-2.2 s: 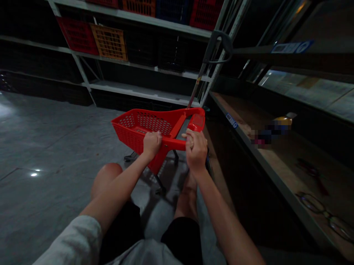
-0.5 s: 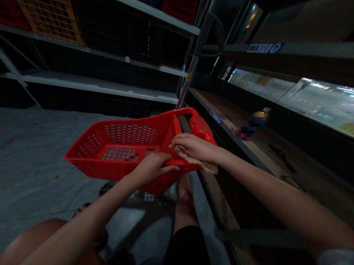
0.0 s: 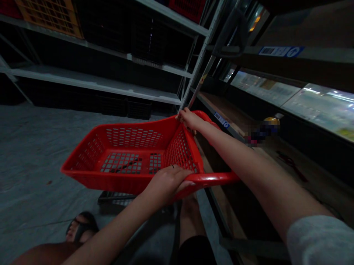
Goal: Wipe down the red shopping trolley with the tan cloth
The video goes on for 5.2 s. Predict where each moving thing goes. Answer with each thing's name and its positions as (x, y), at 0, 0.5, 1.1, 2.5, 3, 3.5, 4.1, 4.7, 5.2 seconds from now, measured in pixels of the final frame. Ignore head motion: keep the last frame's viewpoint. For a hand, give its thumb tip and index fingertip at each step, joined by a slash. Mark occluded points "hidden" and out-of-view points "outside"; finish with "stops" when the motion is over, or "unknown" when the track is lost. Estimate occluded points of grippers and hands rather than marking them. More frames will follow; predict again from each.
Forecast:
red shopping trolley: (143, 156) (150, 155) (153, 151) (161, 140) (158, 137) (152, 136) (149, 140) (152, 137) (152, 136)
tan cloth: (204, 166) (194, 159) (191, 177) (197, 143) (172, 170) (184, 133) (212, 122) (152, 148) (147, 151)
left hand: (193, 184)/(191, 175) (186, 173)/(182, 166) (170, 165)/(166, 161) (156, 149)/(159, 142) (148, 148)/(149, 142) (144, 147)/(142, 146) (144, 151)/(144, 149) (129, 151)/(131, 149) (132, 153)/(137, 150)
right hand: (183, 118)/(179, 118) (199, 160)/(186, 162) (174, 180)/(170, 176) (194, 148)/(200, 139) (175, 166)/(177, 162) (182, 136)/(183, 129) (211, 125)/(212, 120) (154, 151)/(149, 143) (145, 155)/(144, 150)

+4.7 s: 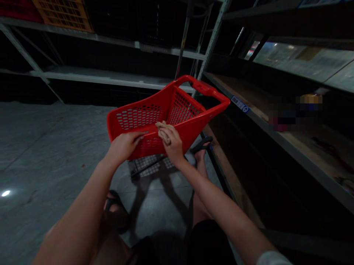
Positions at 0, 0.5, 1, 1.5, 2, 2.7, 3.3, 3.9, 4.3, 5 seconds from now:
red shopping trolley: (163, 124) (163, 123) (164, 124) (166, 123) (166, 123) (169, 122) (168, 121) (169, 122) (170, 122) (170, 139)
tan cloth: (164, 133) (159, 137) (193, 121) (161, 153) (152, 158) (176, 142) (207, 119) (190, 148) (213, 115) (186, 156)
left hand: (142, 137)/(144, 136) (145, 138)/(149, 136) (151, 134)/(151, 134) (155, 136)/(158, 131) (155, 135)/(158, 133) (171, 132)/(171, 129) (169, 133)/(172, 127) (166, 135)/(173, 127) (150, 136)/(148, 140) (161, 181)/(162, 168)
right hand: (165, 137)/(160, 129) (157, 141)/(155, 135) (194, 128)/(195, 121) (163, 151)/(164, 147) (154, 159)/(153, 155) (177, 145)/(178, 140) (209, 119)/(213, 115) (189, 152)/(190, 148) (212, 119)/(214, 112) (190, 155)/(189, 147)

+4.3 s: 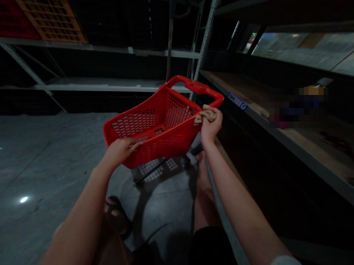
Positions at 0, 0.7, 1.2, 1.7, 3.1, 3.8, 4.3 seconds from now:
red shopping trolley: (161, 127) (158, 145) (163, 151) (169, 152) (160, 142) (157, 152) (158, 150)
tan cloth: (205, 116) (177, 162) (183, 172) (197, 140) (191, 185) (194, 181) (191, 169)
left hand: (141, 142)/(140, 146) (150, 190)/(152, 175) (166, 202)/(158, 198) (195, 209)/(183, 206) (170, 191)/(161, 185) (153, 210)/(149, 206) (144, 213)/(140, 212)
right hand: (204, 120)/(206, 113) (181, 160)/(180, 152) (182, 182)/(181, 176) (199, 147)/(194, 142) (190, 192)/(194, 182) (194, 187)/(191, 180) (189, 179)/(190, 169)

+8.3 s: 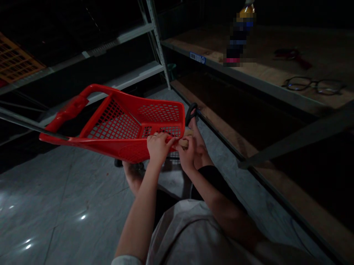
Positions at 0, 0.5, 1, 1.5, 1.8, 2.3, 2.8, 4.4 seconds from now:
red shopping trolley: (132, 127) (131, 128) (130, 127) (126, 136) (123, 145) (119, 153) stops
tan cloth: (185, 141) (184, 136) (176, 136) (183, 139) (185, 139) (175, 132) (177, 138) hidden
left hand: (174, 137)/(169, 139) (158, 137)/(161, 135) (157, 135)/(158, 136) (166, 133)/(165, 135) (169, 135)/(168, 135) (154, 147)/(152, 146) (153, 147)/(151, 146) (152, 145)/(151, 143)
right hand: (179, 146)/(182, 140) (178, 145)/(184, 135) (176, 143)/(175, 135) (179, 140)/(184, 138) (184, 141)/(188, 135) (174, 142)/(173, 138) (174, 140)/(175, 135) unknown

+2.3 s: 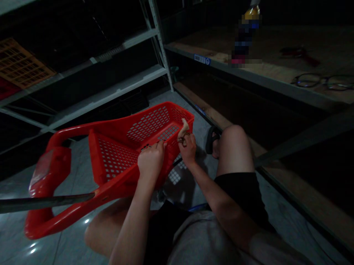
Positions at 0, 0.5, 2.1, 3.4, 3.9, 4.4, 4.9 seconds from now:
red shopping trolley: (130, 151) (130, 150) (130, 149) (133, 150) (133, 148) (132, 144) (136, 137)
tan cloth: (183, 131) (185, 137) hidden (167, 148) (170, 145) (170, 154) (170, 157)
left hand: (163, 146)/(161, 144) (163, 145)/(160, 144) (162, 143)/(160, 142) (142, 157)/(139, 157) (142, 153)/(141, 152) (142, 149)/(141, 148) (142, 142)/(142, 141)

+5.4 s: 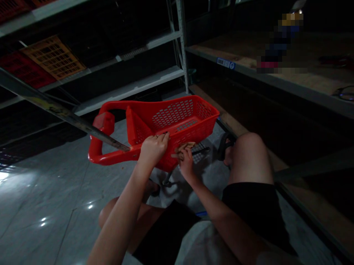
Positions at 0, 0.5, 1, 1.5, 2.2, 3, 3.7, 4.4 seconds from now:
red shopping trolley: (161, 131) (166, 134) (168, 133) (175, 131) stops
tan cloth: (183, 150) (185, 153) (183, 150) (168, 147) (187, 135) (209, 124) (186, 136) (169, 164)
left hand: (164, 141)/(168, 135) (153, 142)/(147, 147) (160, 139)/(154, 143) (143, 148)/(142, 144) (137, 135)/(131, 141) (134, 134)/(129, 142) stops
right hand: (179, 155)/(177, 150) (183, 158)/(181, 154) (180, 155)/(178, 154) (166, 148)/(161, 137) (188, 141)/(181, 131) (211, 130)/(204, 124) (190, 141)/(179, 133) (165, 168)/(161, 163)

